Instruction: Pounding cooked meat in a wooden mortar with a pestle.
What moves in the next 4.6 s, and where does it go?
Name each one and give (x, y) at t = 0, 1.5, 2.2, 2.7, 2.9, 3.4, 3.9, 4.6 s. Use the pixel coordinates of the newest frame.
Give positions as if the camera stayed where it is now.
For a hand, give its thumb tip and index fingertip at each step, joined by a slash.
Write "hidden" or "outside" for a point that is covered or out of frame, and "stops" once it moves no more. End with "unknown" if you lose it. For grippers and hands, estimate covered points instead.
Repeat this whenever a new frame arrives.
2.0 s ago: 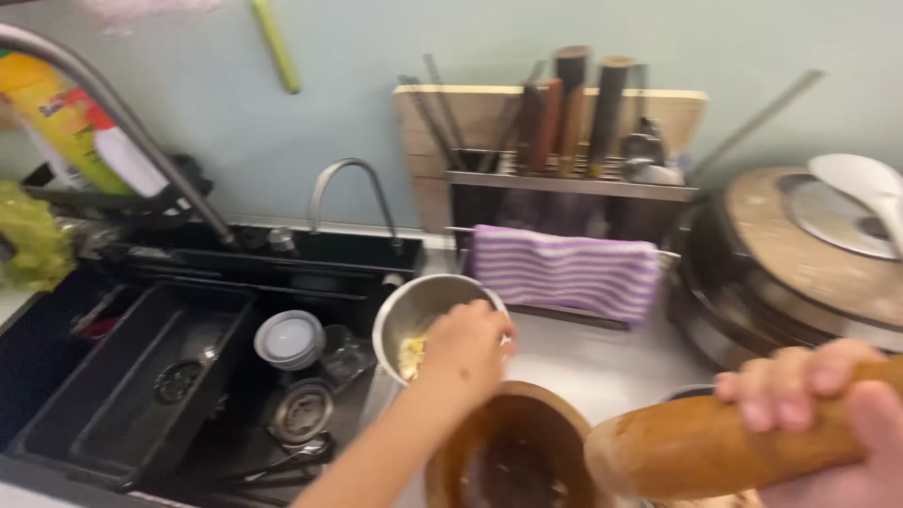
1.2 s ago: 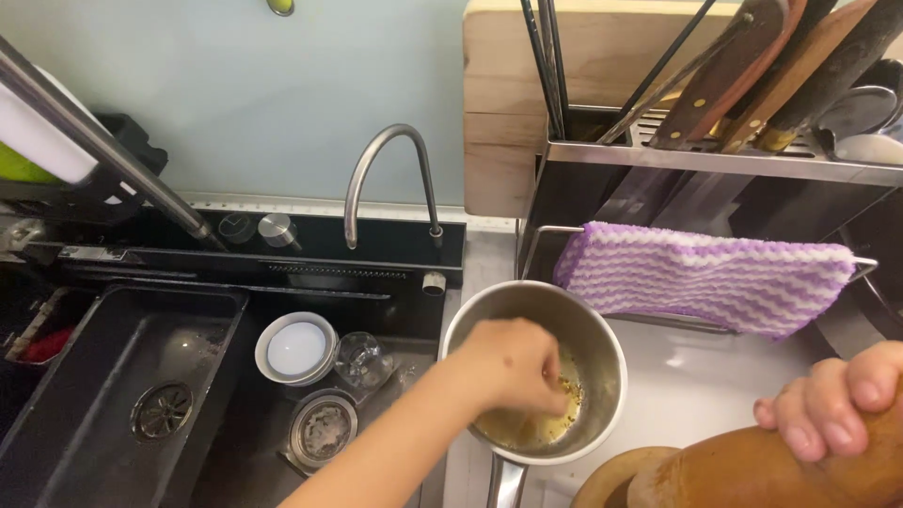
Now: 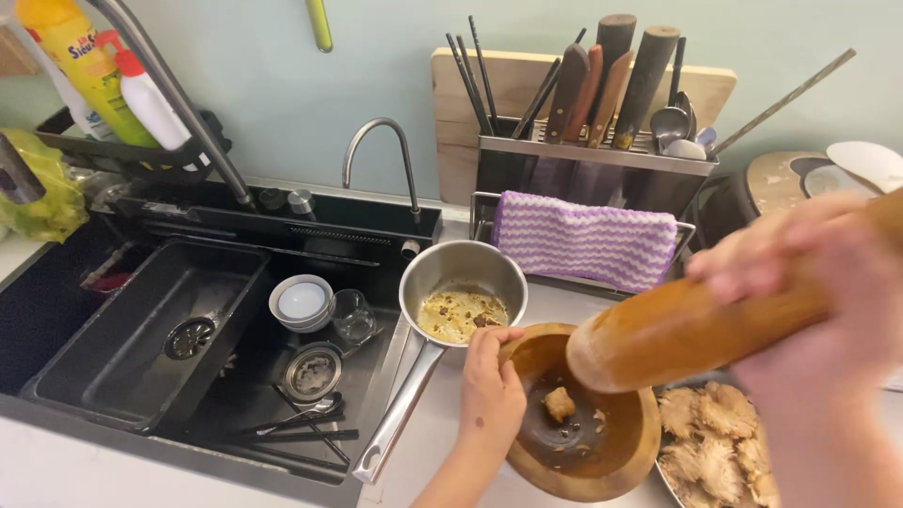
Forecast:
wooden pestle: (748, 299) (624, 339) (730, 306) (714, 307) (707, 313) (720, 313) (718, 331) (695, 326)
right hand: (840, 240)/(793, 279) (605, 313)/(611, 317) (802, 256)/(779, 288) (755, 279)/(730, 294) (693, 292)/(689, 300) (777, 269)/(750, 292) (821, 299)/(782, 321) (681, 299)/(681, 303)

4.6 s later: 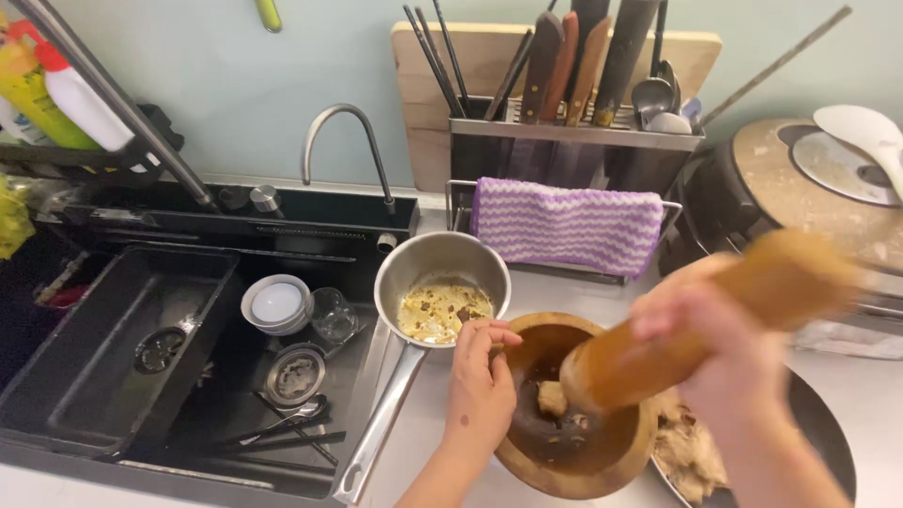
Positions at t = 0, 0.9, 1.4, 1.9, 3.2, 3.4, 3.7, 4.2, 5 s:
wooden pestle: (705, 325) (704, 311) (775, 302) (804, 322) (719, 299) (674, 315) (636, 333) (636, 331) (649, 341)
piece of cooked meat: (552, 398) (552, 398) (571, 410) (566, 399) (544, 388) stops
left hand: (498, 358)/(512, 343) (493, 356)/(509, 343) (545, 412)/(551, 392) (564, 398)/(539, 387) (504, 352)/(524, 342) stops
right hand: (691, 295)/(690, 298) (696, 279)/(689, 284) (798, 274)/(778, 297) (852, 277)/(830, 308) (712, 271)/(701, 283) (646, 299)/(653, 301) (632, 302)/(635, 313) (652, 294)/(658, 297) (714, 296)/(698, 311)

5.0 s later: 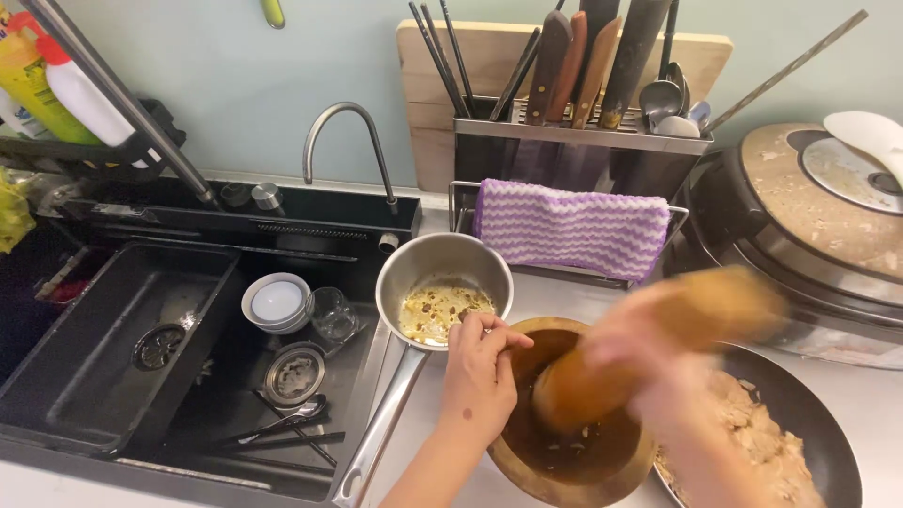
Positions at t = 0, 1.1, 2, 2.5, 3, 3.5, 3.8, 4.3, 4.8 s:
wooden pestle: (653, 346) (677, 311) (696, 300) (718, 280) (717, 299) (663, 313) (729, 289) (728, 311) (798, 323)
left hand: (503, 355)/(524, 347) (502, 352)/(522, 344) (505, 352)/(522, 346) (503, 351)/(520, 345) (502, 353)/(520, 346) (502, 352)/(517, 346) (501, 353)/(513, 335) (502, 359)/(511, 349) (553, 411)/(561, 389)
right hand: (720, 301)/(703, 315) (674, 270)/(672, 286) (678, 267)/(678, 269) (736, 236)/(721, 255) (759, 254)/(739, 273) (618, 298)/(626, 295) (801, 245)/(772, 264) (693, 293)/(689, 297) (810, 290)/(793, 314)

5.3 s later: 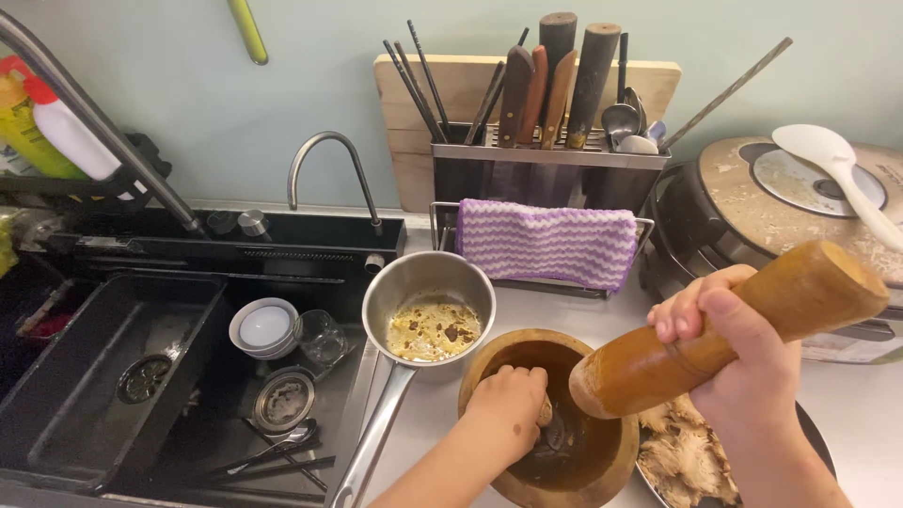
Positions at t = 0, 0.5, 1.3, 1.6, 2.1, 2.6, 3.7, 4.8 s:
wooden pestle: (724, 332) (730, 329) (688, 335) (717, 304) (694, 310) (676, 347) (687, 339) (715, 347)
piece of cooked meat: (543, 411) (559, 421) (539, 419) (542, 420) (542, 420) (542, 420) (539, 410) (541, 411)
left hand: (527, 430)/(533, 391) (561, 448)/(545, 399) (508, 415)/(517, 404) (504, 379)/(516, 371) (481, 377)/(500, 363) (476, 375)/(492, 356) (513, 402)/(519, 392) (524, 394)/(528, 387)
right hand: (716, 299)/(709, 313) (721, 299)/(715, 308) (679, 302)/(679, 307) (716, 273)/(710, 298) (810, 263)/(761, 298) (725, 318)/(702, 341) (704, 309)/(692, 330) (767, 311)/(746, 338)

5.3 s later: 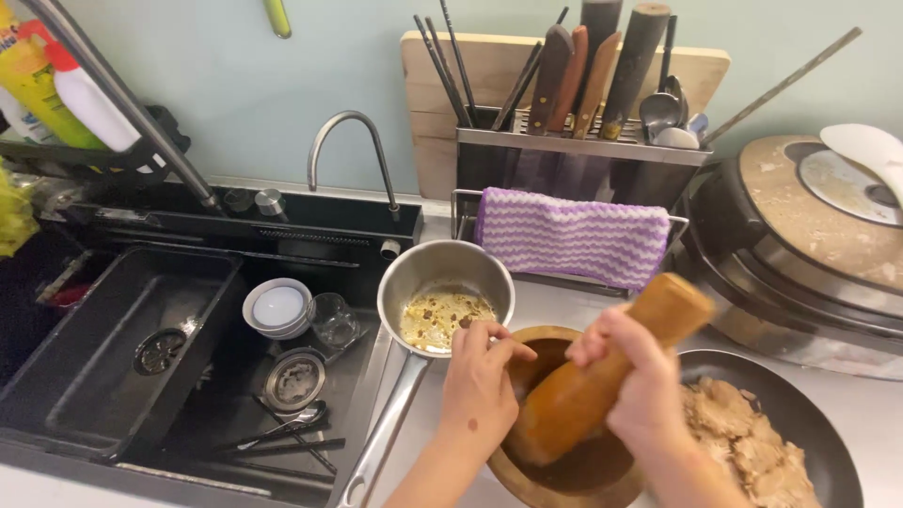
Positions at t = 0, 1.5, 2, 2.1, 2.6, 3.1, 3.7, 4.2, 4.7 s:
wooden pestle: (610, 371) (715, 336) (685, 355) (655, 362) (722, 341) (735, 345) (637, 367) (672, 347) (703, 351)
left hand: (499, 371)/(526, 357) (495, 370)/(522, 358) (494, 369)/(521, 357) (494, 368)/(521, 358) (495, 372)/(522, 361) (497, 367)/(521, 361) (497, 368)/(523, 360) (497, 370)/(509, 355) (496, 363)/(496, 337)
right hand: (619, 313)/(613, 331) (819, 289)/(780, 319) (676, 324)/(674, 334) (654, 329)/(657, 338) (749, 309)/(735, 330) (851, 307)/(806, 334) (647, 335)/(641, 358) (680, 323)/(667, 332) (763, 338)/(725, 354)

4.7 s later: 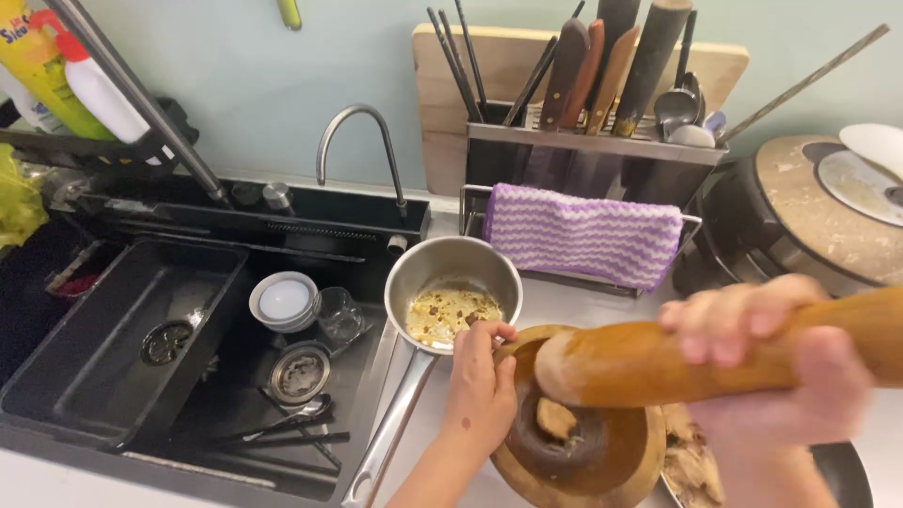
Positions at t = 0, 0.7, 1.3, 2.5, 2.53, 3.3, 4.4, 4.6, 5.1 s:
wooden pestle: (722, 356) (673, 358) (722, 378) (677, 366) (620, 376) (612, 315) (628, 303) (576, 351) (597, 347)
right hand: (786, 344)/(745, 359) (675, 337)/(662, 348) (834, 371)/(771, 367) (625, 352)/(627, 328) (596, 345)/(601, 330) (567, 293)/(574, 292) (571, 287)/(583, 280) (549, 325)/(561, 319) (558, 326)/(569, 320)

